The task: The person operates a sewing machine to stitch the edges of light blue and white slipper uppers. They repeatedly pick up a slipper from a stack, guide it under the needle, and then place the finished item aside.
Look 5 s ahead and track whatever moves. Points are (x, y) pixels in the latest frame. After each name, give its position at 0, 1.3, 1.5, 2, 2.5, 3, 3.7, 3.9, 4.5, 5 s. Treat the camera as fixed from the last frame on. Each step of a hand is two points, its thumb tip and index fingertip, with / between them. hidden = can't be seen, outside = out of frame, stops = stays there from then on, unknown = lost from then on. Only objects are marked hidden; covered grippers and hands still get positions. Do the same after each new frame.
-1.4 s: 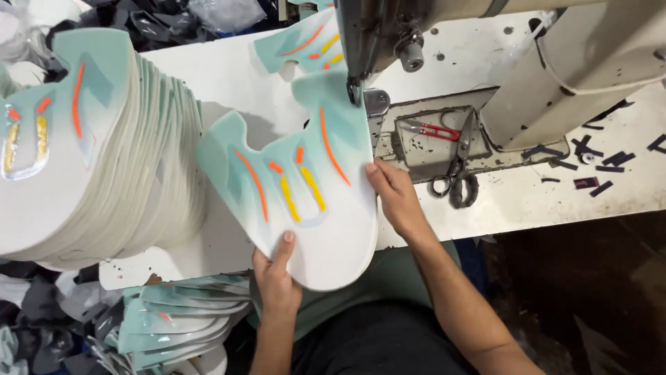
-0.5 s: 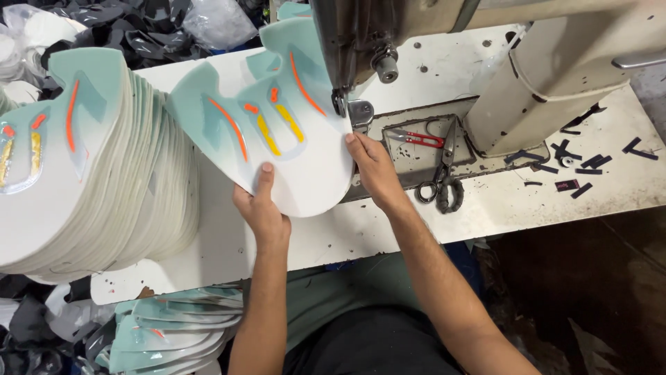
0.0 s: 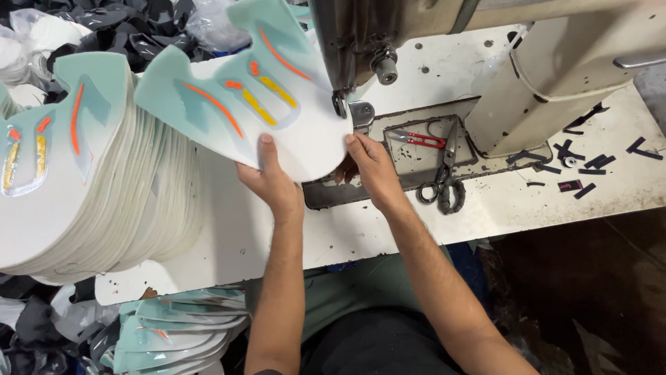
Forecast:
light blue and white slipper upper: (260, 98) (291, 174) (285, 164) (279, 141) (271, 100) (265, 76) (288, 103) stops
light blue and white slipper upper: (27, 156) (27, 156) (27, 156) (27, 156) (27, 156) (27, 156) (27, 156) (27, 156) (38, 163) (262, 238)
left hand: (266, 136)/(248, 126) (290, 261)/(292, 229) (324, 243)/(307, 218) (332, 198)/(304, 170) (323, 148)/(298, 122) (316, 110)/(290, 88) (230, 146)/(201, 119) (71, 167)/outside (41, 212)/outside (220, 287)/(199, 274)
right hand: (350, 135)/(339, 153) (349, 142)/(338, 147) (349, 142)/(336, 139) (354, 138)/(342, 141) (357, 156)/(348, 167) (414, 122)/(405, 117) (534, 136)/(535, 123) (416, 209)/(406, 208) (320, 258)/(310, 264) (335, 213)/(326, 196)

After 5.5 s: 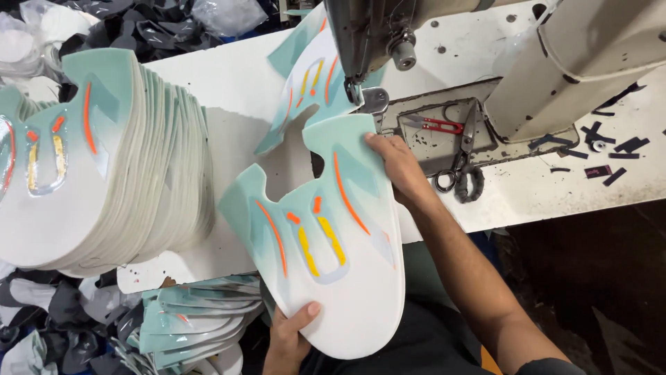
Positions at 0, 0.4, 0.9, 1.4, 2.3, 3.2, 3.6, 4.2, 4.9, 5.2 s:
light blue and white slipper upper: (317, 240) (307, 215) (306, 207) (311, 216) (291, 195) (286, 132) (279, 95) (258, 105) (285, 157) (290, 157)
left hand: (317, 306)/(312, 268) (303, 273)/(298, 240) (307, 261)/(300, 236) (311, 267)/(305, 243) (279, 236)/(270, 215) (274, 169)/(263, 151) (267, 129)/(256, 115) (278, 142)/(269, 129) (235, 234)/(268, 203) (320, 238)/(304, 206)
right hand: (370, 136)/(357, 154) (361, 116)/(352, 137) (618, 75)/(664, 50) (445, 71)/(435, 46) (366, 184)/(359, 181) (362, 127)/(348, 135) (361, 126)/(344, 134) (362, 117)/(349, 138) (353, 131)/(341, 136) (356, 130)/(345, 130)

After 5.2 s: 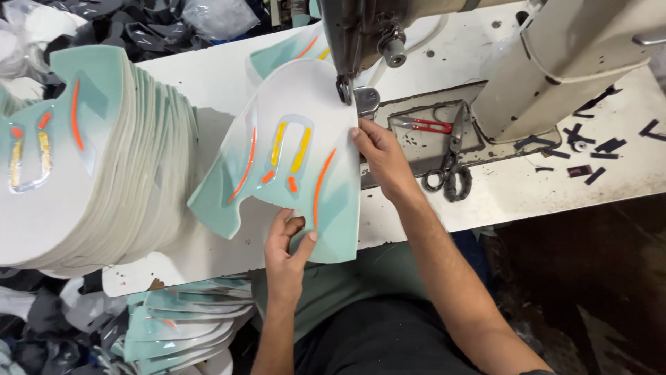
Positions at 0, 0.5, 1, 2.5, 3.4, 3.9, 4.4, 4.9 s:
light blue and white slipper upper: (287, 152) (281, 128) (279, 94) (304, 81) stops
light blue and white slipper upper: (30, 154) (30, 154) (30, 154) (23, 156) (315, 232) (307, 222) (301, 206) (308, 211)
left hand: (316, 235)/(300, 204) (331, 192)/(300, 162) (323, 146)/(290, 124) (8, 199)/(1, 232) (304, 286)/(292, 254) (307, 280)/(301, 245) (299, 259)/(289, 232) (305, 266)/(294, 240)
right hand: (352, 128)/(341, 128) (355, 126)/(342, 130) (354, 135)/(345, 138) (409, 198)/(398, 196) (371, 144)/(364, 150) (349, 122)/(339, 132) (625, 55)/(652, 14) (597, 81)/(655, 33)

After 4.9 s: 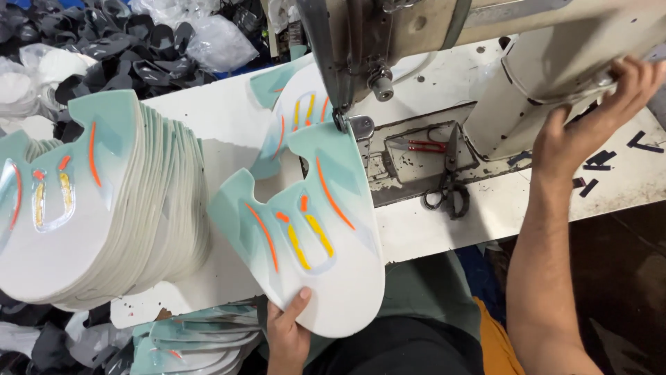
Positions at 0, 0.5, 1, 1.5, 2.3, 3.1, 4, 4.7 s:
light blue and white slipper upper: (303, 112) (314, 116) (259, 116) stops
light blue and white slipper upper: (306, 235) (306, 234) (286, 231) (292, 187) (273, 136) (248, 142) (287, 187) (283, 155)
left hand: (306, 290)/(294, 264) (310, 285)/(300, 261) (273, 277)/(268, 259) (278, 234)/(271, 218) (270, 174)/(259, 160) (294, 182)/(293, 176) (329, 266)/(306, 235) (327, 213)/(300, 191)
right hand: (569, 103)/(612, 61) (352, 117)/(355, 116) (372, 149)/(367, 142) (358, 181)/(350, 195) (345, 149)/(333, 167) (347, 146)/(337, 170) (351, 157)/(340, 165) (349, 162)/(337, 164)

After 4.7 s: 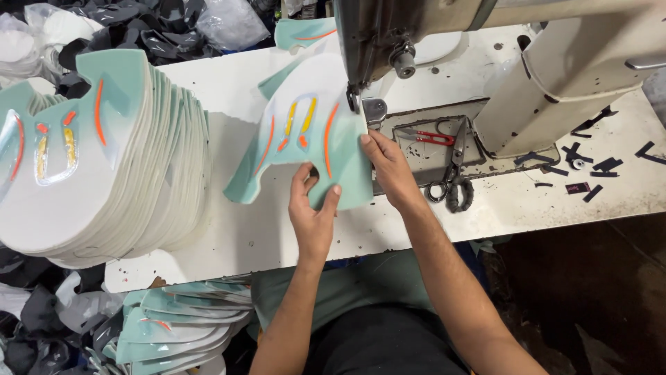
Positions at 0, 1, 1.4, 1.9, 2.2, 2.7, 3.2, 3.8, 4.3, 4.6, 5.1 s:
light blue and white slipper upper: (299, 121) (301, 72) (304, 90) (304, 90) (304, 90) (304, 90) (304, 90) (304, 90) (304, 90) (304, 90) (331, 86)
light blue and white slipper upper: (56, 149) (56, 149) (56, 149) (51, 151) (151, 176) (322, 241) (306, 219) (306, 204) (308, 206) (307, 209) (314, 210)
left hand: (337, 186)/(311, 163) (322, 107)/(302, 89) (286, 132)/(272, 109) (62, 202)/(1, 215) (143, 248)/(78, 226) (326, 304)/(320, 270) (306, 278)/(297, 249) (306, 258)/(291, 233) (306, 263)/(297, 240) (307, 265)/(295, 239) (321, 272)/(305, 244)
right hand: (364, 137)/(350, 139) (515, 89)/(518, 59) (576, 97)/(623, 63) (409, 227)/(396, 222) (366, 226)/(352, 214) (363, 145)/(355, 158) (352, 122)/(340, 140) (595, 93)/(628, 67) (578, 98)/(618, 79) (563, 90)/(573, 65) (354, 101)/(349, 94)

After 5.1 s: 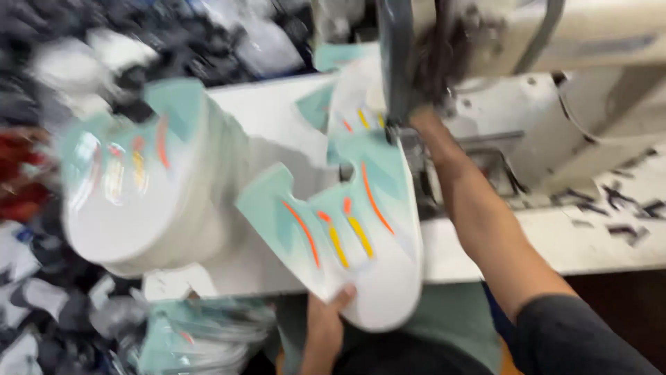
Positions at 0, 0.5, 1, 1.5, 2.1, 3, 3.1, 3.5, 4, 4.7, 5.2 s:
light blue and white slipper upper: (366, 117) (371, 89) stops
light blue and white slipper upper: (347, 237) (331, 229) (332, 196) (329, 161) (326, 129) (306, 161) (307, 163) (336, 194) (339, 163) (336, 130) (321, 107)
left hand: (351, 301)/(333, 270) (317, 265)/(305, 243) (314, 235)/(308, 217) (313, 196)/(303, 178) (316, 162)/(303, 150) (354, 200)/(347, 191) (359, 209)/(355, 200) (326, 285)/(333, 252) (366, 242)/(347, 212) (367, 173)/(340, 151) (357, 138)/(331, 120)
right hand: (383, 129)/(378, 122) (421, 190)/(401, 201) (400, 189)/(390, 203) (396, 171)/(386, 187) (397, 163)/(385, 182) (384, 173)/(374, 180) (370, 185)/(362, 188) (395, 175)/(381, 176) (398, 164)/(382, 170) (394, 168)/(387, 176) (590, 122)/(612, 86)

